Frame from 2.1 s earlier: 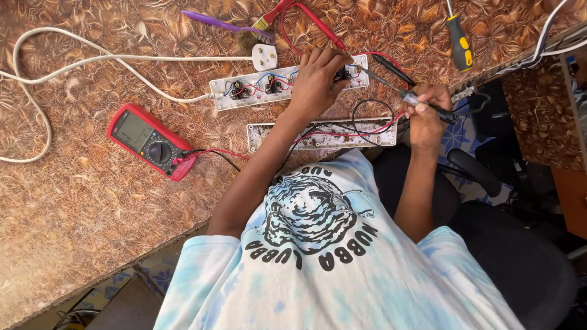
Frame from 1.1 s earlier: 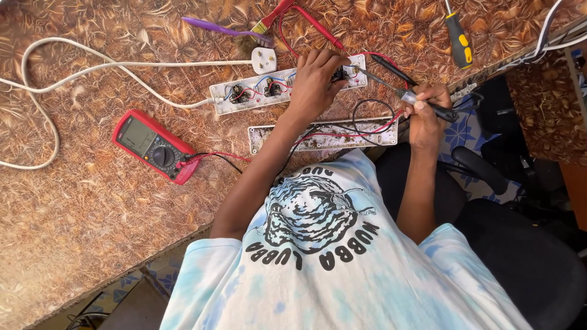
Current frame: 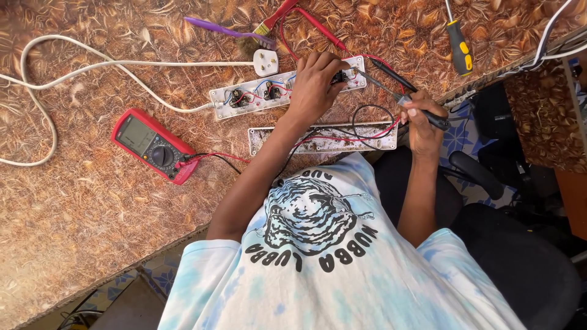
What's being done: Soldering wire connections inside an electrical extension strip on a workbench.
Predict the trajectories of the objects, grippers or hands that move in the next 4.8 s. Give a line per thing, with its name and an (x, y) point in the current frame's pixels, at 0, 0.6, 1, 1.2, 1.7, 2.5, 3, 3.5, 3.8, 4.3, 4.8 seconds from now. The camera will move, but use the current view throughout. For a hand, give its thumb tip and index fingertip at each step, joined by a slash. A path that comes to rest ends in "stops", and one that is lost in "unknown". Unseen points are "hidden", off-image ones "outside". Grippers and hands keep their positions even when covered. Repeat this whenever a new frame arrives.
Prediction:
left hand: (350, 85)/(346, 68) (350, 85)/(346, 66) (349, 85)/(346, 66) (349, 84)/(346, 67) (342, 65)/(345, 68) (346, 63)/(345, 64) (345, 67)/(346, 68) (346, 63)/(343, 67) (344, 63)/(342, 68) (347, 67)/(347, 68) (348, 67)/(346, 69)

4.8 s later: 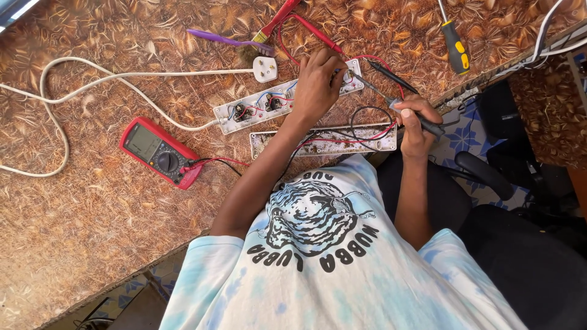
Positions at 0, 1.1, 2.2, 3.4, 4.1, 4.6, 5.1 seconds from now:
soldering iron: (396, 105) (395, 107) (415, 80) stops
right hand: (407, 111)/(397, 109) (405, 113)/(394, 111) (433, 77)/(418, 77) (430, 65)/(420, 76) (429, 65)/(420, 78) (433, 67)/(422, 76) (436, 67)/(422, 75)

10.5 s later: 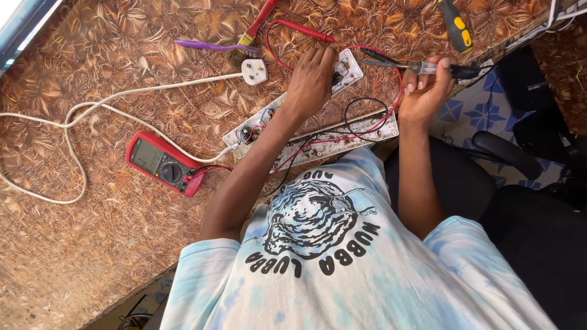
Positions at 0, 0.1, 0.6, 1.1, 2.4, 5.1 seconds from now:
left hand: (331, 64)/(334, 66) (331, 63)/(333, 65) (334, 59)/(335, 62) (339, 60)/(341, 60) (334, 57)/(332, 61) (232, 211)/(231, 210)

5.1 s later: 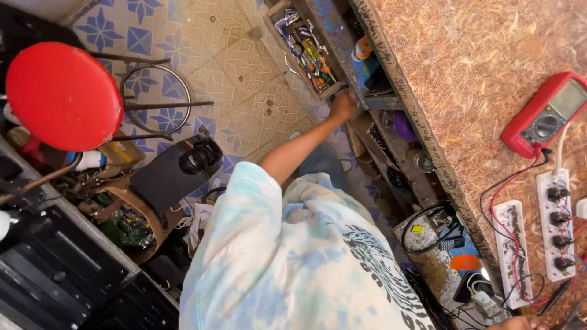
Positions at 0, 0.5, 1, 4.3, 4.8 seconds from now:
solder spool with orange label: hidden hidden hidden (193, 127) (277, 161)
left hand: (359, 103)/(356, 99) (397, 22)/outside (369, 88)/(364, 77) (194, 126)/(193, 124) (278, 157)/(277, 161)

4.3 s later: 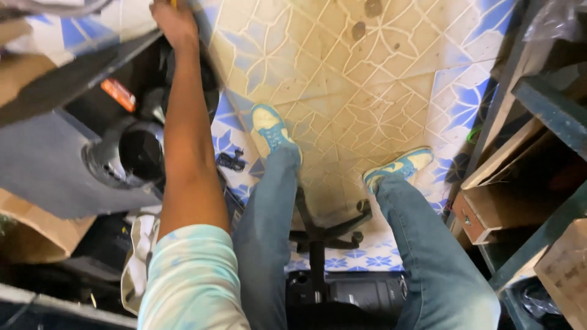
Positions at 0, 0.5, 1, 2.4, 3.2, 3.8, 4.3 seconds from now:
solder spool with orange label: (172, 4) (345, 176) outside outside outside outside outside
left hand: (174, 2)/outside (352, 172)/(344, 173) outside unknown

